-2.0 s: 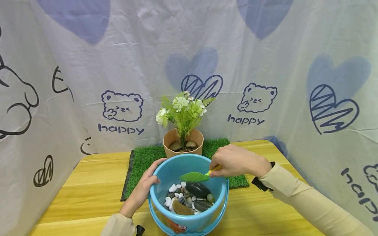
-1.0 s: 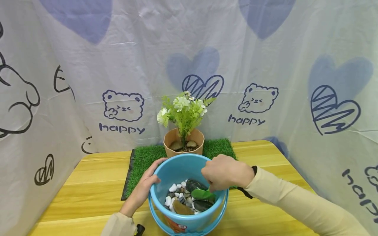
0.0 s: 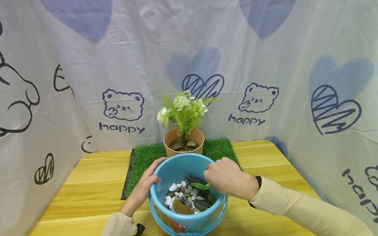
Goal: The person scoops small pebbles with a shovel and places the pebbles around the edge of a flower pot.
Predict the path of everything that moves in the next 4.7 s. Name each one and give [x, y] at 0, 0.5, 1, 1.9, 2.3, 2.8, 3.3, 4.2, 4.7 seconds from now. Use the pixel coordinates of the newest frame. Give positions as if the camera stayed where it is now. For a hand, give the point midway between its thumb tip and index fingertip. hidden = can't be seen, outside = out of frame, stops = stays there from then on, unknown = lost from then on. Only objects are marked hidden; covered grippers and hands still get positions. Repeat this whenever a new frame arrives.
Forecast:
green toy shovel with yellow handle: [203, 187] [201, 182] [195, 180] [192, 176] [191, 174] [190, 173] [188, 175] [187, 174] [189, 171]
large glossy black stone: [196, 181] [191, 180] [188, 179] [182, 175] [179, 174] [178, 174] [174, 176] [173, 174] [174, 170]
right hand: [212, 178] [212, 171] [203, 176] [200, 170] [198, 168] [197, 166] [194, 168] [193, 167] [195, 164]

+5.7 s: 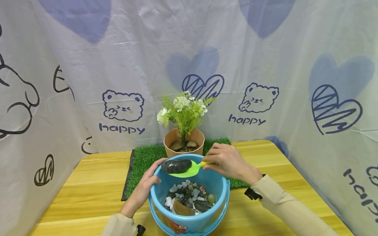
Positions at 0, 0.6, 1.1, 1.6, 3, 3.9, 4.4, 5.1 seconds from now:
green toy shovel with yellow handle: [193, 169] [197, 157] [197, 145] [195, 145] [201, 137] [198, 139] [194, 144] [191, 148]
large glossy black stone: [177, 166] [183, 151] [186, 141] [183, 145] [181, 148] stops
right hand: [201, 163] [205, 153] [204, 142] [200, 139] [208, 133] [205, 139] [204, 141] [202, 146]

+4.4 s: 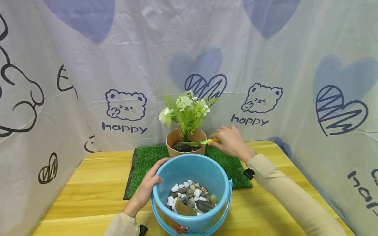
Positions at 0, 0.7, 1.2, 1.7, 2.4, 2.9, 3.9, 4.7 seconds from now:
green toy shovel with yellow handle: [196, 144] [193, 148] [190, 150] [189, 151] [196, 156] [195, 175] [207, 201] [205, 184]
right hand: [206, 141] [204, 146] [201, 150] [201, 152] [205, 157] [211, 173] [213, 186] [214, 174]

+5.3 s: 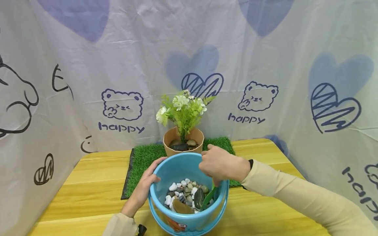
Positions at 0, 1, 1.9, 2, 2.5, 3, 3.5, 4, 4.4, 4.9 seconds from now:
green toy shovel with yellow handle: [210, 196] [201, 190] [201, 191] [199, 185] [196, 181] [193, 182] [194, 178] [190, 174] [188, 173] [186, 175]
flat dark grey stone: [199, 199] [194, 194] [190, 190] [186, 186] [185, 182] [185, 179] [184, 178] [178, 175] [174, 174] [171, 176]
right hand: [214, 178] [211, 177] [210, 179] [209, 177] [205, 176] [204, 176] [204, 175] [200, 169] [198, 168] [195, 169]

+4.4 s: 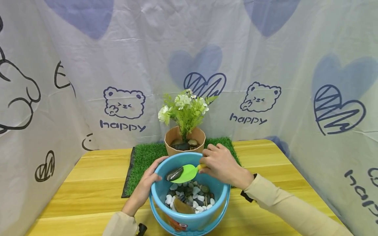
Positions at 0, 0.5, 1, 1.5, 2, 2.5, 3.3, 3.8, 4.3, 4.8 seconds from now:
green toy shovel with yellow handle: [189, 172] [187, 174] [187, 174] [187, 174] [186, 174] [189, 171] [200, 157] [207, 144] [210, 143] [213, 142]
flat dark grey stone: [175, 174] [172, 175] [172, 175] [171, 175] [171, 174] [174, 170] [185, 155] [194, 143] [198, 144] [200, 144]
right hand: [199, 168] [196, 169] [196, 169] [196, 169] [196, 168] [198, 167] [210, 154] [215, 142] [217, 141] [219, 140]

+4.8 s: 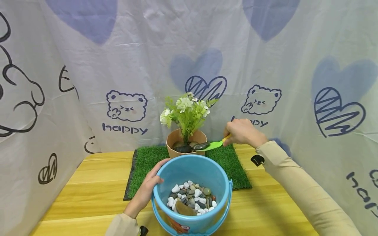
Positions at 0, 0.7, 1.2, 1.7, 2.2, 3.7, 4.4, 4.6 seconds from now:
green toy shovel with yellow handle: [214, 145] [213, 145] [213, 141] [209, 144] [202, 145] [200, 179] [201, 205] [201, 207]
right hand: [220, 143] [221, 141] [221, 140] [217, 144] [212, 147] [211, 171] [212, 191] [212, 191]

